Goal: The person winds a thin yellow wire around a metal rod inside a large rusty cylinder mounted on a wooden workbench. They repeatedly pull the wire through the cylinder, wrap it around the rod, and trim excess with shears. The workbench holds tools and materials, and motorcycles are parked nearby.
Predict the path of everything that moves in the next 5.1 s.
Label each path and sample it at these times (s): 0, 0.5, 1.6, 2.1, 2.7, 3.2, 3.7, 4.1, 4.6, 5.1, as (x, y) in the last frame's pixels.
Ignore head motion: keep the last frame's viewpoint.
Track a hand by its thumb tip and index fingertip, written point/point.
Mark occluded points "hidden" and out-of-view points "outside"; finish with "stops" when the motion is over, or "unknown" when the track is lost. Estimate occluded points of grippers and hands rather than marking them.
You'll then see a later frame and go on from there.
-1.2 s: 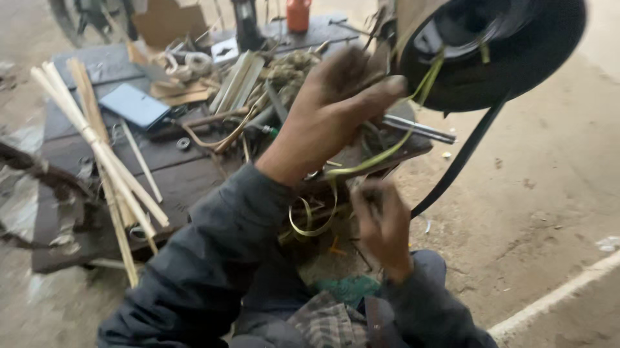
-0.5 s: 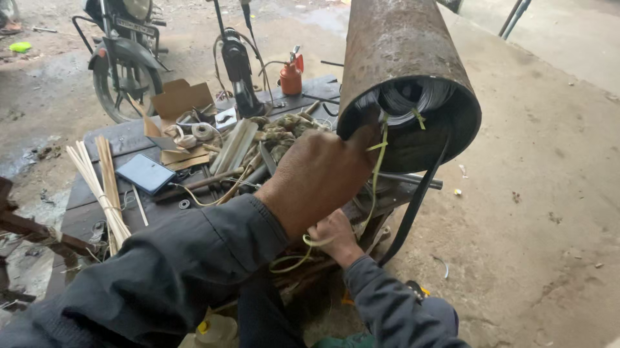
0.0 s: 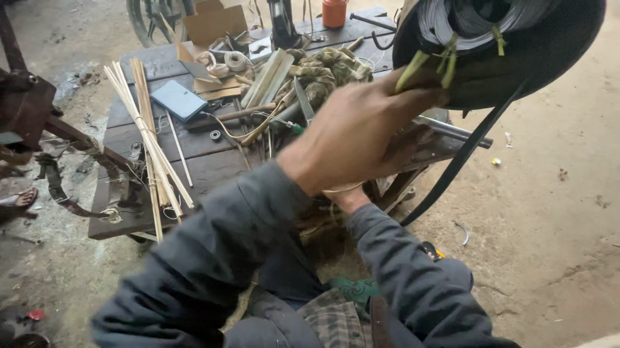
large metal shears: hidden (348, 123) (394, 177) (403, 160) (353, 149) (320, 107) stops
green-handled wire threading tool: (294, 127) (294, 127) (294, 127) (294, 127) (294, 127) (294, 127) (294, 127) (294, 127) (300, 129) (355, 157)
thin yellow binding strip: (412, 70) (428, 116) (428, 43) (432, 36) outside (414, 90) (409, 104) (272, 147) (284, 181) (288, 159)
left hand: (418, 134)/(438, 94) (435, 161)/(426, 122) (432, 15)/(425, 58) (410, 9)/(408, 55) (422, 42)/outside (395, 53)/outside (376, 102)/(354, 52) (275, 143)/(276, 142) (287, 184)/(290, 183) (291, 168)/(296, 166)
right hand: (307, 151)/(310, 132) (355, 167)/(351, 154) (431, 228)/(354, 235) (429, 204)/(368, 219) (347, 167)/(356, 174) (364, 187)/(376, 168) (400, 171)/(401, 156) (355, 152)/(360, 149) (318, 140)/(322, 121) (385, 186)/(392, 167)

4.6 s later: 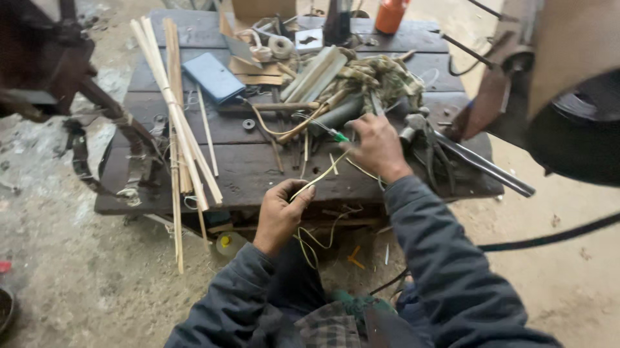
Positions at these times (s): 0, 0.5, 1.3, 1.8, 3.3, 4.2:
green-handled wire threading tool: (340, 137) (460, 213) outside outside outside outside
thin yellow binding strip: (308, 186) (323, 167) (410, 189) (432, 159) (519, 135) (511, 134)
left hand: (312, 190)/(314, 189) (325, 177)/(329, 175) (403, 202)/(407, 199) (444, 167)/(447, 154) (533, 116)/(564, 41) (516, 117)/(558, 44)
right hand: (345, 147)/(353, 128) (432, 222)/(447, 205) outside (568, 186)/(600, 198) (615, 125)/outside (576, 173)/outside

